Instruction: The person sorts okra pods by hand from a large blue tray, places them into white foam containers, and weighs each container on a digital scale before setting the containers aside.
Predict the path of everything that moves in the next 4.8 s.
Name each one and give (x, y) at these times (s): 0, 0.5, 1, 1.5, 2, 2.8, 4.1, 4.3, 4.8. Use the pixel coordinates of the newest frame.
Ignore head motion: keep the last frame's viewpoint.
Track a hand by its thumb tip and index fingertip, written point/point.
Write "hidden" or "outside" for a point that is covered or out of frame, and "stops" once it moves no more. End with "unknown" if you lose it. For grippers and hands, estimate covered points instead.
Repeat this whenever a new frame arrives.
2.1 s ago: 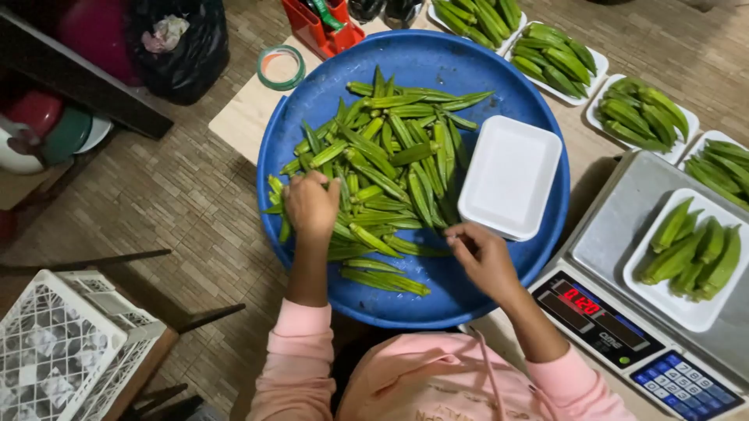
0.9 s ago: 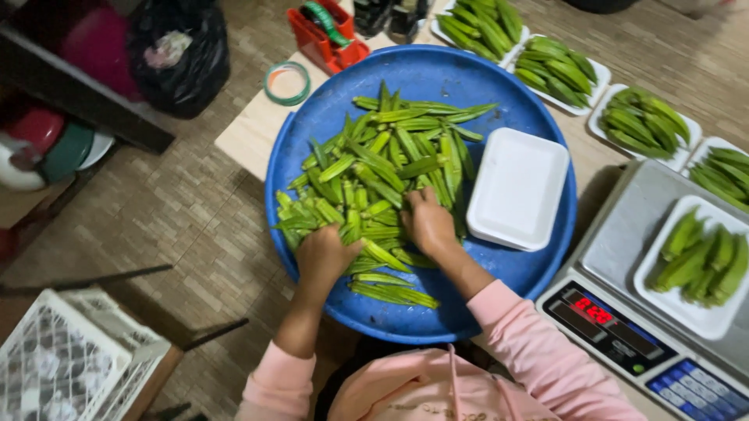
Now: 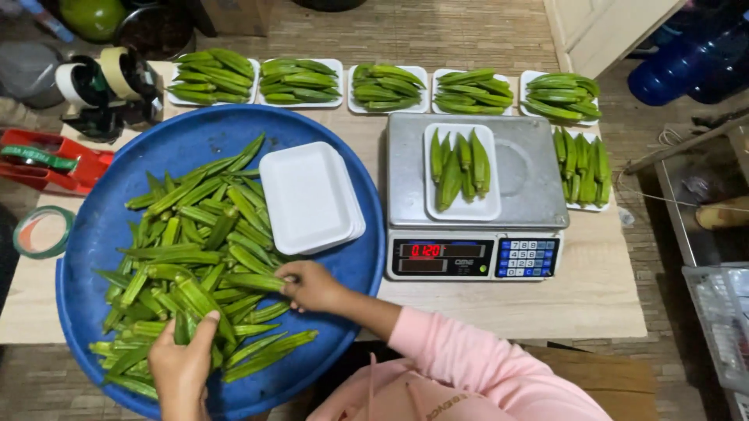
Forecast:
long green okra pod: (253, 282) (401, 220) (444, 209) (457, 201) (476, 212) (499, 177) (484, 192) (484, 194) (484, 174)
thick green okra pod: (201, 304) (338, 242) (405, 215) (429, 191) (458, 202) (432, 204) (470, 148) (483, 147) (487, 132)
small green okra pod: (184, 324) (318, 262) (385, 230) (409, 212) (430, 219) (407, 223) hidden hidden hidden
left hand: (212, 313)/(202, 320) (344, 258)/(336, 253) (414, 229)/(407, 228) (442, 207)/(435, 208) (457, 225)/(441, 209) (433, 230)/(421, 220) (463, 176)/(454, 150) (465, 169)/(463, 139) (477, 149)/(467, 127)
right hand: (283, 286)/(273, 283) (395, 248)/(377, 225) (441, 261)/(439, 227) (462, 234)/(447, 225) (464, 234)/(454, 228) (493, 209)/(489, 198) (478, 222)/(486, 204) (476, 227)/(484, 207) (471, 201)/(481, 184)

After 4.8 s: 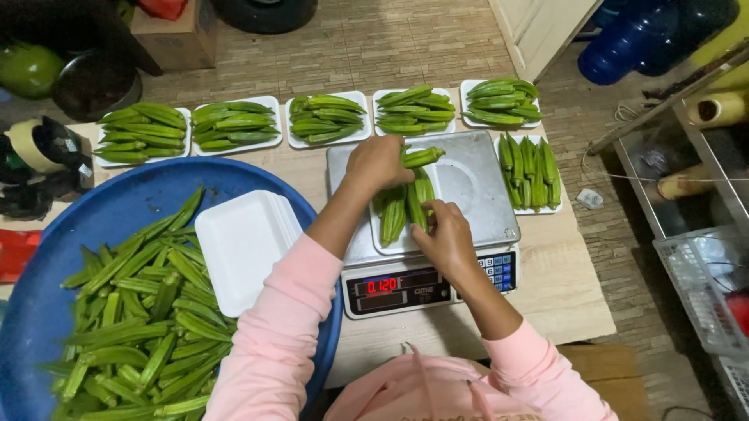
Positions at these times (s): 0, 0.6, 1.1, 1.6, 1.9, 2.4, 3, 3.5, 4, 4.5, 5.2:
long green okra pod: (415, 208) (406, 192) (403, 186) (406, 192) (406, 192) hidden hidden hidden hidden hidden hidden
thick green okra pod: (420, 158) (414, 160) (395, 157) (388, 154) (410, 162) (438, 207) (431, 242) (413, 223) (409, 219) stops
small green okra pod: hidden hidden hidden hidden hidden (413, 177) hidden hidden hidden (375, 163) hidden
left hand: (411, 178)/(401, 154) (408, 178)/(398, 159) (396, 178)/(380, 165) (391, 176)/(372, 161) (401, 183)/(393, 160) (418, 196)/(424, 175) (405, 211)/(419, 188) (405, 205)/(416, 183) (405, 203)/(416, 179) (385, 175)/(374, 166) (390, 167)/(383, 161)
right hand: (416, 228)/(425, 209) (406, 201)/(417, 188) (409, 205)/(414, 189) (410, 190)/(413, 176) (442, 165)/(454, 129) (452, 221)/(456, 204) (450, 270)/(448, 267) (412, 250)/(423, 226) (408, 244)/(419, 224) (416, 209)/(427, 188) (433, 193)/(433, 181)

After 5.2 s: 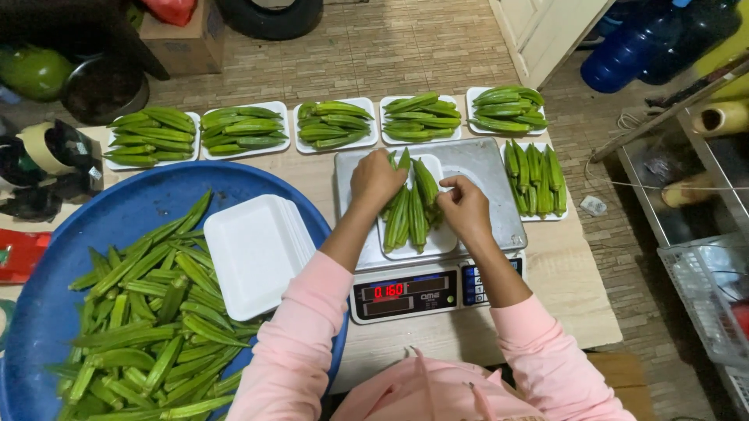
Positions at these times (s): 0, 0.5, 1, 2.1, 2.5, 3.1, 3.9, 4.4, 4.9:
small green okra pod: hidden hidden hidden hidden hidden (409, 197) (403, 180) stops
left hand: (399, 172)/(391, 166) (409, 163)/(396, 160) (421, 173)/(398, 160) (401, 206)/(385, 202) (408, 205)/(386, 199) (409, 168)/(419, 178) (387, 171)/(384, 173) (388, 170)/(385, 173) (348, 270)/(352, 259)
right hand: (441, 198)/(440, 186) (415, 191)/(433, 179) (438, 188)/(438, 180) (463, 214)/(454, 214) (462, 215)/(459, 209) (400, 218)/(410, 200) (412, 168)/(413, 171) (408, 188)/(411, 176) (424, 197)/(434, 193)

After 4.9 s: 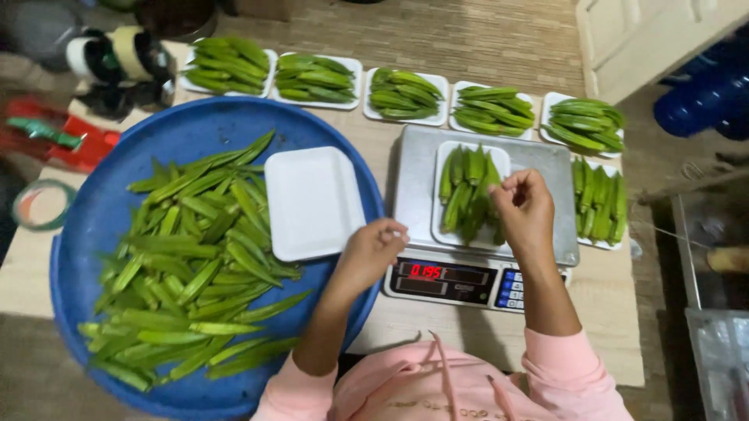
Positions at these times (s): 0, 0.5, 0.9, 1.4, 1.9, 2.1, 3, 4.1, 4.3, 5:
ridged green okra pod: hidden hidden (249, 320) (268, 320) (296, 314) (290, 318) (511, 226) (507, 225) (511, 219) (510, 217)
light green okra pod: hidden (197, 284) (197, 284) (197, 284) (197, 284) (219, 284) (462, 214) (517, 196) stops
left hand: (400, 241)/(405, 231) (238, 310)/(233, 304) (212, 293)/(195, 280) (234, 320)/(229, 314) (243, 309)/(228, 296) (236, 293)/(218, 297) (464, 232)/(458, 227) (507, 211)/(507, 190) (505, 211)/(505, 190) (502, 216)/(504, 196)
right hand: (494, 189)/(505, 187) (336, 286)/(318, 282) (270, 321)/(268, 313) (293, 330)/(286, 308) (316, 321)/(312, 304) (315, 312)/(311, 301) (497, 267)/(516, 244) (507, 243)/(513, 230) (498, 249)/(507, 230) (482, 250)/(498, 229)

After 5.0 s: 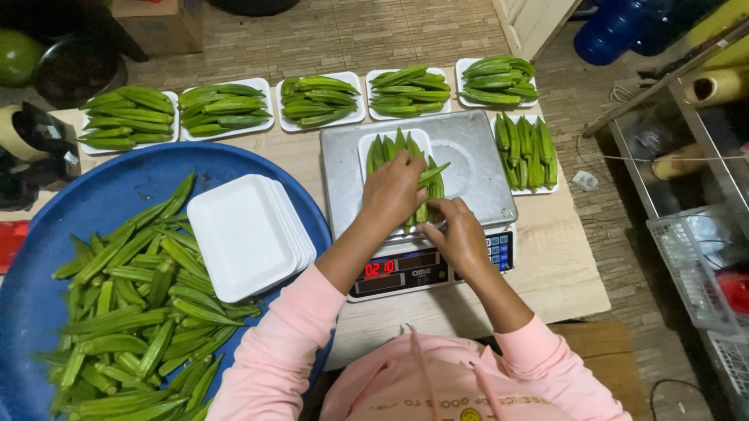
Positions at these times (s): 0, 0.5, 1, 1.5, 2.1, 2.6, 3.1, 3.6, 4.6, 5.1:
light green okra pod: (429, 174) (373, 145) (361, 168) (356, 166) (376, 197) (384, 205) (373, 198) (363, 196) hidden hidden
left hand: (425, 193)/(422, 172) (392, 157)/(380, 145) (358, 169)/(359, 157) (369, 183)/(365, 166) (394, 214)/(381, 211) (398, 215)/(379, 221) (391, 216)/(377, 216) (378, 207)/(368, 204) unknown
right hand: (418, 230)/(428, 205) (427, 230)/(447, 192) (441, 230)/(453, 188) (458, 215)/(459, 194) (451, 217)/(448, 202) (447, 220)/(444, 206) (451, 220)/(447, 199) (452, 220)/(450, 197) (468, 211)/(461, 201) (424, 187)/(436, 178)

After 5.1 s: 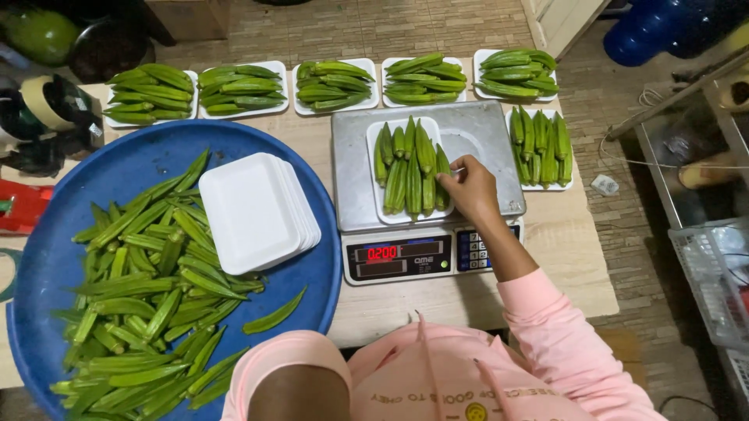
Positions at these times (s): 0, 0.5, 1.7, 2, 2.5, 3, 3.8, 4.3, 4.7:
ridged green okra pod: (442, 177) (475, 165) (449, 174) (432, 155) (368, 136) (353, 135) (254, 130) (264, 117) (320, 160)
light green okra pod: hidden hidden (415, 188) (418, 202) (443, 180) stops
right hand: (436, 179)/(449, 172) (483, 169)/(473, 161) (429, 233)/(421, 219) (421, 233)/(416, 229) (452, 212)/(452, 202) (440, 218)/(459, 191) (519, 226)/(527, 207) (523, 234)/(527, 217) (497, 229)/(499, 213)

